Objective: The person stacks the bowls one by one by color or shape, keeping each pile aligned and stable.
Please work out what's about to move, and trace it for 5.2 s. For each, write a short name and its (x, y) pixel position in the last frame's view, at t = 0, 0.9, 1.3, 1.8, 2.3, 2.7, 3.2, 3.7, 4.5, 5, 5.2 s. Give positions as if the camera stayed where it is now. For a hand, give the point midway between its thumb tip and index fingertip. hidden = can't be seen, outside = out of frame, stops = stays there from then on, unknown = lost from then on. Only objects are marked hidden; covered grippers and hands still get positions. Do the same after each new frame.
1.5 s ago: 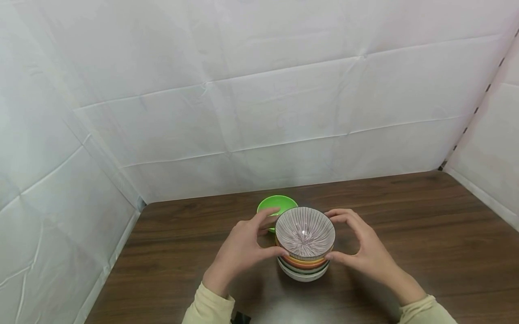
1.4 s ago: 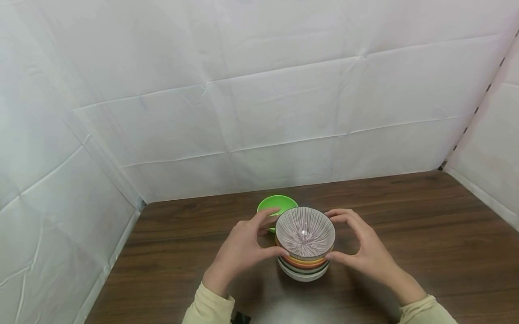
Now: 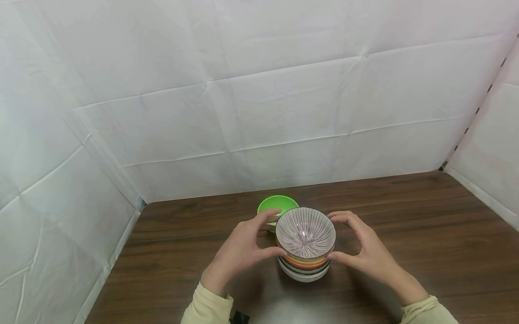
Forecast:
left hand: (286, 229) (280, 227) (277, 226) (275, 226) (273, 224) (272, 224) (272, 225) (272, 227) (272, 231) stops

